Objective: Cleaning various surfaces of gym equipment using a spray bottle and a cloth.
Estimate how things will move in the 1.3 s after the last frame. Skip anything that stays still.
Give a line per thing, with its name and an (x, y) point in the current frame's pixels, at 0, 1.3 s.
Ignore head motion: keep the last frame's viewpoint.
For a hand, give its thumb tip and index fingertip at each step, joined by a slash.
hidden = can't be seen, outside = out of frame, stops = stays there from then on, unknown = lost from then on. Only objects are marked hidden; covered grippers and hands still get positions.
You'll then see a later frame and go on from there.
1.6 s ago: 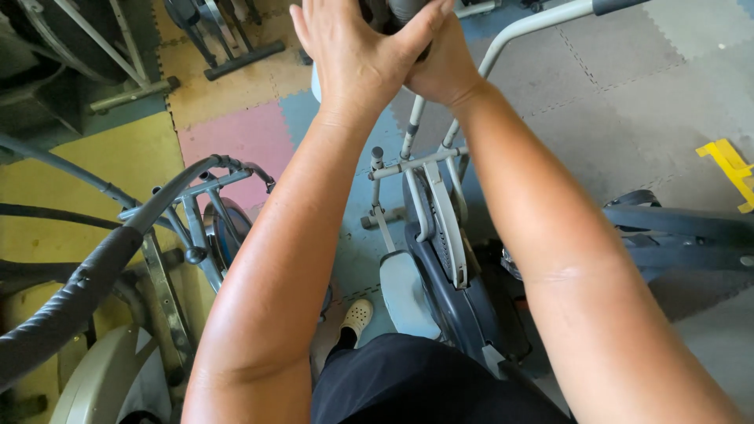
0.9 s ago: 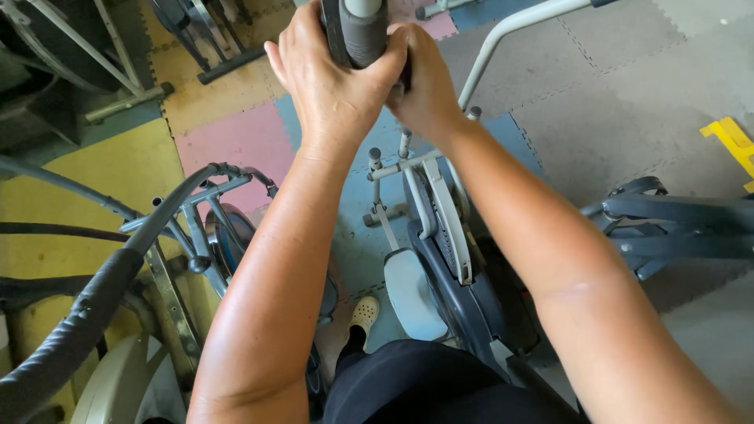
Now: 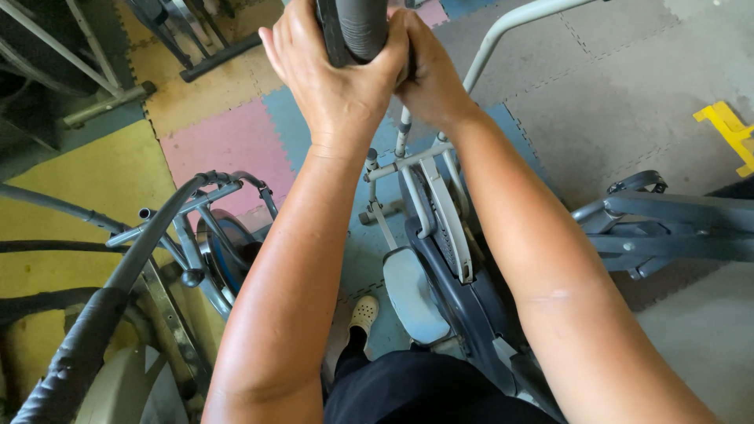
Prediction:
white spray bottle with black trigger: (332, 41) (403, 33)
red, white and dark gray cloth: (405, 61) (422, 59)
left hand: (397, 22)/outside (445, 51)/(412, 61)
right hand: (378, 75)/(380, 29) (402, 77)/(402, 70)

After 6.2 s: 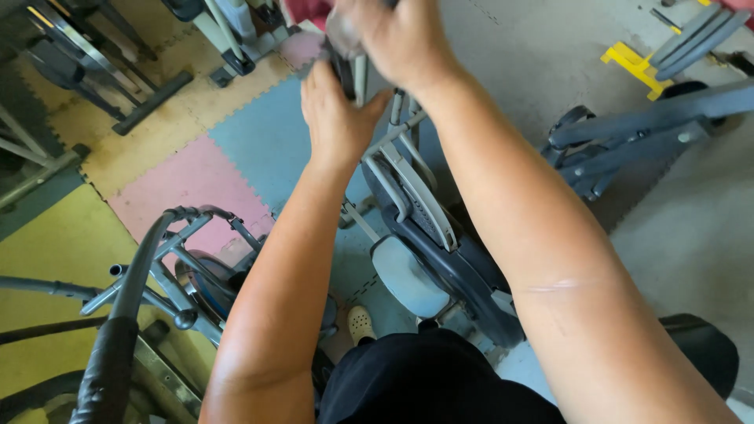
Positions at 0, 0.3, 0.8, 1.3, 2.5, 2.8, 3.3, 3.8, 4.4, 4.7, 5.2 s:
white spray bottle with black trigger: (343, 80) (380, 199) (430, 247) (427, 230) (411, 219) (414, 224) (423, 244) (398, 234) (385, 218) (398, 242) (394, 223)
red, white and dark gray cloth: (326, 18) (453, 111) (474, 229) (447, 202) (415, 165) (429, 188) (460, 233) (405, 177) (390, 182) (415, 260) (404, 206)
left hand: (382, 91)/(340, 69) (389, 170)/(375, 170) (432, 225)/(420, 212) (432, 215)/(429, 202) (413, 200)/(408, 190) (415, 210)/(411, 198) (428, 229)/(421, 218) (391, 220)/(384, 210) (385, 205)/(380, 192) (397, 228)/(394, 216) (400, 218)/(396, 206)
right hand: (346, 19)/(353, 12) (467, 103)/(461, 108) (487, 215)/(482, 216) (446, 222)/(444, 197) (415, 185)/(415, 156) (422, 202)/(429, 176) (448, 249)/(460, 232) (398, 204)/(401, 179) (394, 192)/(398, 174) (415, 261)/(417, 254) (412, 205)/(407, 201)

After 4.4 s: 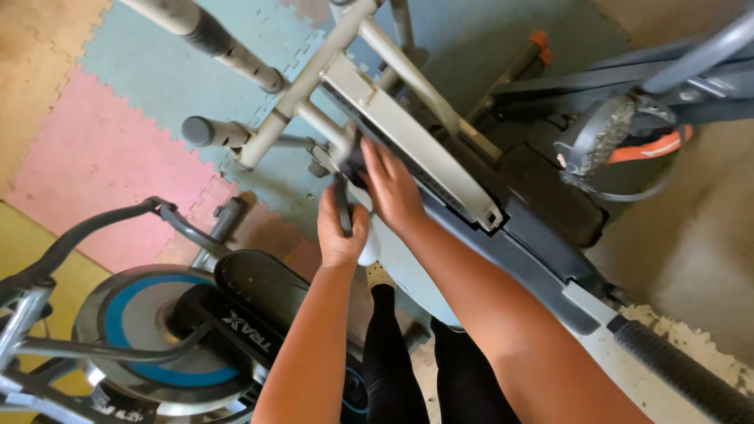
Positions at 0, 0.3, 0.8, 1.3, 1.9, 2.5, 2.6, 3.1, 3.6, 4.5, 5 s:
white spray bottle with black trigger: (359, 236) (392, 267) (379, 236) (432, 290) (478, 316) (473, 316) (470, 313) (461, 312) (427, 276) (428, 274) (456, 306)
red, white and dark gray cloth: (355, 159) (428, 257) (398, 167) (468, 240) (570, 254) (571, 253) (555, 249) (539, 277) (429, 198) (441, 210) (557, 287)
left hand: (355, 208)/(340, 183) (388, 238)/(378, 215) (389, 224)/(378, 199) (444, 293)/(437, 258) (516, 305)/(500, 284) (519, 302)/(504, 285) (511, 300)/(498, 281) (498, 297)/(488, 274) (441, 255)/(432, 231) (443, 276)/(442, 247) (479, 308)/(486, 281)
right hand: (368, 175)/(368, 141) (429, 259)/(431, 245) (411, 162)/(401, 155) (495, 242)/(494, 233) (545, 285)/(570, 262) (552, 277)/(565, 257) (538, 273)/(539, 268) (539, 307)/(526, 288) (432, 223)/(429, 201) (452, 243)/(440, 223) (541, 311)/(547, 290)

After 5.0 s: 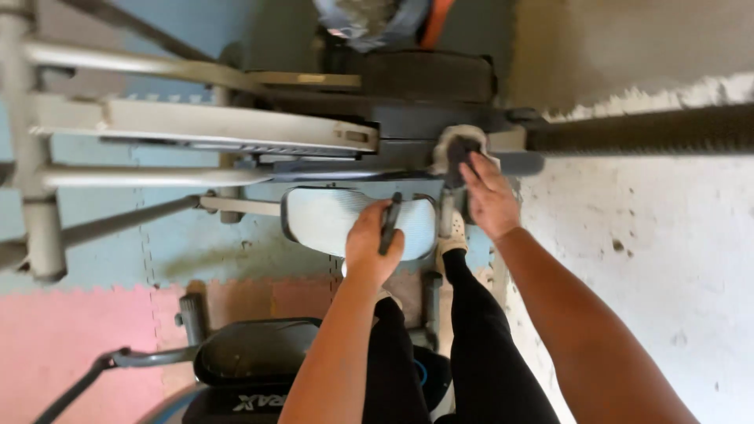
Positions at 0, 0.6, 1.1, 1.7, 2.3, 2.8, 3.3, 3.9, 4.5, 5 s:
white spray bottle with black trigger: (375, 245) (446, 253) (481, 240) (483, 265) (409, 260) (398, 242) (379, 230) (360, 184) (369, 188) (416, 216)
red, white and dark gray cloth: (461, 153) (494, 170) (519, 163) (556, 165) (412, 130) (448, 95) (426, 98) (280, 93) (293, 102) (445, 102)
left hand: (396, 230)/(385, 201) (479, 238)/(471, 209) (497, 232)/(487, 209) (506, 233)/(494, 208) (417, 210)/(405, 193) (415, 192)/(402, 167) (392, 184)/(373, 162) (366, 158)/(348, 146) (374, 158)/(356, 144) (427, 185)/(408, 165)
right hand: (466, 187)/(453, 164) (505, 190)/(501, 172) (509, 169)/(517, 158) (549, 172)/(546, 163) (402, 164)/(406, 139) (429, 130)/(443, 101) (433, 132)/(423, 100) (305, 111)/(281, 101) (315, 107)/(300, 90) (455, 151)/(438, 114)

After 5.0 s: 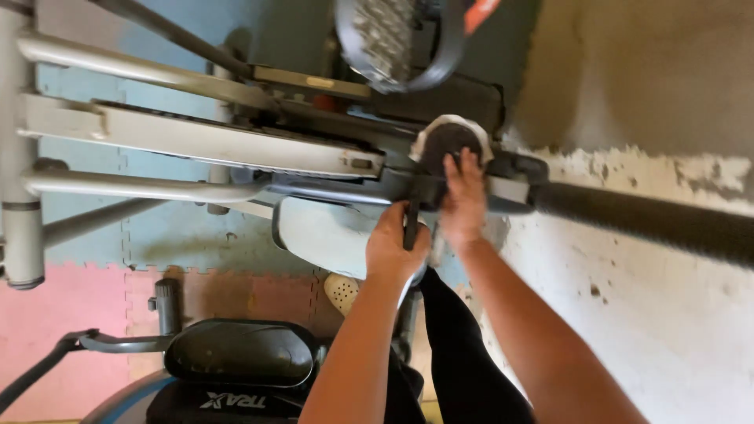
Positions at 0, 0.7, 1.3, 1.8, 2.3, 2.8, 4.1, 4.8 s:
white spray bottle with black trigger: (408, 257) (462, 294) (453, 305) outside hidden hidden hidden hidden
red, white and dark gray cloth: (450, 145) (544, 216) (518, 207) (366, 233) hidden hidden hidden hidden
left hand: (423, 228)/(407, 205) (487, 269)/(476, 242) (480, 274)/(468, 249) (399, 377)/(353, 331) unknown
right hand: (453, 192)/(442, 156) (533, 226)/(538, 206) (505, 211)/(517, 197) (380, 260)/(361, 234) unknown

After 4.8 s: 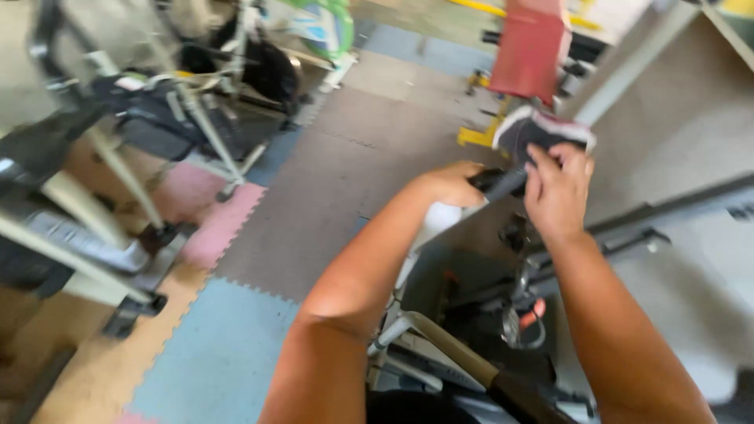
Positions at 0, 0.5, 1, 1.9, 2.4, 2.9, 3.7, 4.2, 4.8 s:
white spray bottle with black trigger: (443, 214) (412, 215) (410, 215) (423, 203) (446, 276) (396, 270) (353, 264) (372, 241) (358, 248)
red, white and dark gray cloth: (540, 138) (529, 145) (499, 154) (669, 305) (671, 378) (652, 411) (447, 316) (449, 317) (367, 338)
left hand: (478, 201)/(486, 187) (455, 204)/(479, 190) (452, 200)/(472, 188) (478, 211)/(523, 212) (478, 318)/(535, 355) (426, 309)/(460, 343) (380, 279)/(402, 294) (388, 260)/(412, 278) (366, 272)/(378, 286)
right hand: (530, 172)/(530, 151) (515, 187)/(513, 162) (507, 183)/(500, 159) (678, 336)/(683, 311) (603, 397)/(650, 376) (590, 410)/(623, 402) (421, 317)/(435, 310) (419, 306)/(437, 306) (351, 331)/(358, 331)

